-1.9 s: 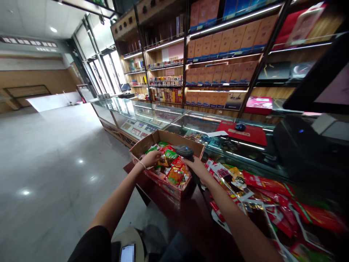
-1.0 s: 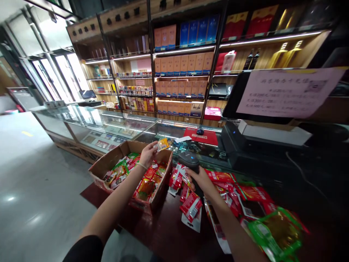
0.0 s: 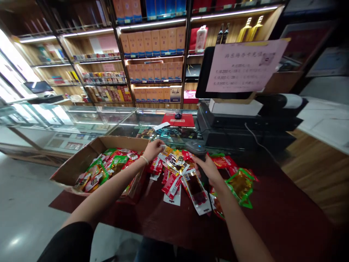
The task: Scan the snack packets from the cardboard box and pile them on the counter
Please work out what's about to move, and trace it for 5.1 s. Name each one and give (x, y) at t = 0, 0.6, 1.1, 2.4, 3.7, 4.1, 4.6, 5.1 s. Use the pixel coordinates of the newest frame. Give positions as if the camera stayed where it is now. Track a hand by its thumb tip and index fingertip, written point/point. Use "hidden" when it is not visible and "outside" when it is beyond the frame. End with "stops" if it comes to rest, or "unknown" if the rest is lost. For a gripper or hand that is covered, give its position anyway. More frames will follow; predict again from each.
black handheld barcode scanner: (197, 151) (191, 149) (133, 152) (124, 155) (147, 147) (198, 149) (200, 150) (150, 146)
small yellow and white snack packet: (167, 151) (176, 155) (176, 155) (176, 155) (176, 155) (176, 155) (176, 155) hidden
small clear silvery snack packet: hidden hidden hidden (104, 156) (122, 146) (166, 151) (173, 156) (173, 156)
left hand: (163, 148)/(164, 145) (159, 150)/(162, 146) (96, 157)/(96, 154) (102, 150)/(103, 150) (116, 143)/(117, 143) (168, 147)/(168, 144) (170, 150)/(173, 147) (121, 149)/(123, 147)
right hand: (193, 156)/(197, 160) (187, 156)/(191, 162) (128, 160)/(135, 162) (121, 162)/(127, 163) (143, 154)/(148, 154) (194, 154)/(197, 159) (197, 156)/(200, 162) (146, 154)/(151, 157)

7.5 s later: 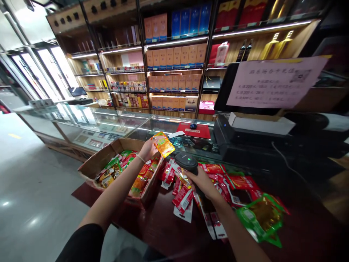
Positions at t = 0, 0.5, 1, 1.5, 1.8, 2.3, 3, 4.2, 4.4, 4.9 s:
black handheld barcode scanner: (187, 163) (218, 165) (215, 164) (158, 156) (138, 158) (139, 159) (159, 158) (246, 179) (244, 178) (211, 163)
orange snack packet with yellow edges: (164, 145) (190, 167) (187, 169) stops
small yellow and white snack packet: hidden hidden hidden hidden hidden hidden (139, 147) (208, 177) (206, 183) (206, 183)
left hand: (159, 139)/(163, 137) (189, 159)/(190, 159) (182, 164)/(187, 160) (125, 158)/(126, 156) (109, 168)/(108, 166) (115, 170)/(113, 169) (135, 145)/(133, 147) (207, 171)/(206, 167) (206, 171)/(206, 168) (175, 152)/(174, 150)
right hand: (183, 170)/(188, 171) (214, 172)/(218, 177) (210, 170)/(214, 178) (154, 164)/(160, 167) (135, 165)/(141, 166) (137, 166)/(143, 168) (155, 165)/(160, 160) (240, 184)/(244, 194) (238, 183)/(242, 195) (206, 170)/(210, 177)

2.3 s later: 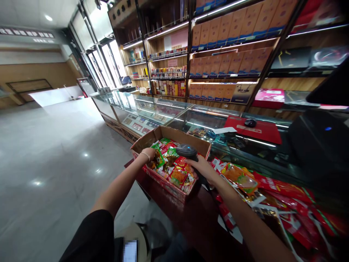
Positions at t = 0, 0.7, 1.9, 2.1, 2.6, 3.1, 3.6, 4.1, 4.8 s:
black handheld barcode scanner: (187, 153) (213, 159) outside outside (313, 190) (199, 152) (188, 152) (189, 151) (217, 155)
small yellow and white snack packet: hidden (184, 139) (277, 199) (272, 205) stops
long green snack packet: hidden hidden hidden hidden hidden (161, 160) (159, 160) (161, 145) (180, 146)
left hand: (157, 156)/(155, 154) (181, 137)/(178, 137) (281, 192)/(278, 186) (281, 192)/(280, 187) (233, 155)/(229, 151) (161, 148)/(160, 145) (155, 157)/(160, 153) (157, 150)/(157, 145) (178, 148)/(176, 146)
right hand: (185, 160)/(189, 163) (210, 166)/(212, 160) outside outside (302, 198)/(304, 209) (195, 159)/(199, 162) (185, 159)/(191, 164) (186, 158)/(190, 161) (213, 164)/(215, 165)

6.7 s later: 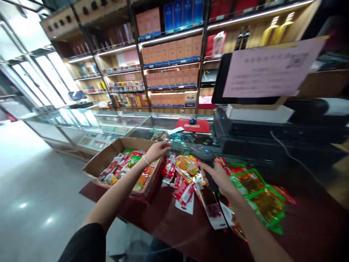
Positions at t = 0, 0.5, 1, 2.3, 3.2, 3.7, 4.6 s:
black handheld barcode scanner: (203, 155) (146, 151) (144, 151) (176, 156) (261, 184) (324, 220) (199, 157)
small yellow and white snack packet: hidden hidden hidden (155, 148) (215, 164) (258, 184) (257, 187)
left hand: (170, 148)/(171, 147) (129, 157)/(129, 155) (125, 171)/(125, 168) (154, 152)/(155, 142) (221, 167)/(216, 167) (253, 185)/(260, 177) (161, 159)/(164, 155)
right hand: (199, 163)/(203, 172) (142, 158)/(148, 160) (140, 158)/(147, 161) (172, 163)/(176, 166) (254, 190)/(258, 196) (313, 222)/(314, 232) (194, 165)/(198, 171)

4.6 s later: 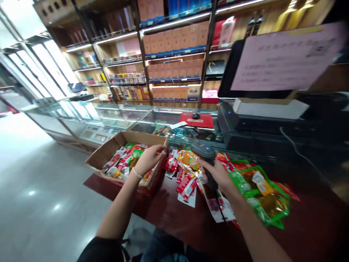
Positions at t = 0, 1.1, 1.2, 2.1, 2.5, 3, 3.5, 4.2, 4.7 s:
black handheld barcode scanner: (204, 153) (156, 150) (158, 149) (183, 153) (211, 157) (233, 175) (215, 168) (155, 149) (150, 148)
orange snack packet with red edges: hidden (143, 172) (142, 163) (153, 148) (172, 157) (183, 180) (176, 186) stops
left hand: (165, 154)/(167, 149) (141, 167)/(138, 166) (140, 159)/(136, 158) (158, 148)/(157, 148) (177, 152)/(178, 151) (178, 175)/(179, 169) (185, 180)/(188, 173) (127, 150)/(129, 147) (135, 158)/(129, 156)
right hand: (199, 160)/(202, 167) (153, 155)/(158, 162) (154, 155)/(160, 161) (178, 161)/(184, 167) (205, 165)/(209, 172) (228, 182)/(231, 193) (209, 175)/(212, 182) (151, 155)/(158, 162) (146, 153)/(151, 155)

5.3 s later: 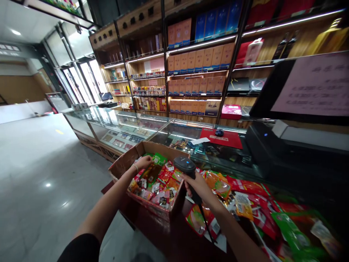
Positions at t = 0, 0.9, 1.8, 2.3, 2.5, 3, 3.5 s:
black handheld barcode scanner: (185, 167) (253, 201) outside outside outside (208, 168) (172, 163)
long green snack packet: (155, 166) (207, 158) (285, 198) (275, 195) stops
left hand: (155, 163)/(151, 163) (199, 151)/(198, 150) (276, 196)/(282, 193) (279, 197)/(281, 196) (265, 179)/(263, 176) (170, 162)/(169, 158) (152, 169)/(152, 163)
right hand: (182, 173)/(186, 180) (248, 212)/(249, 206) outside outside (344, 243)/outside (204, 176)/(207, 186) (168, 168)/(174, 171)

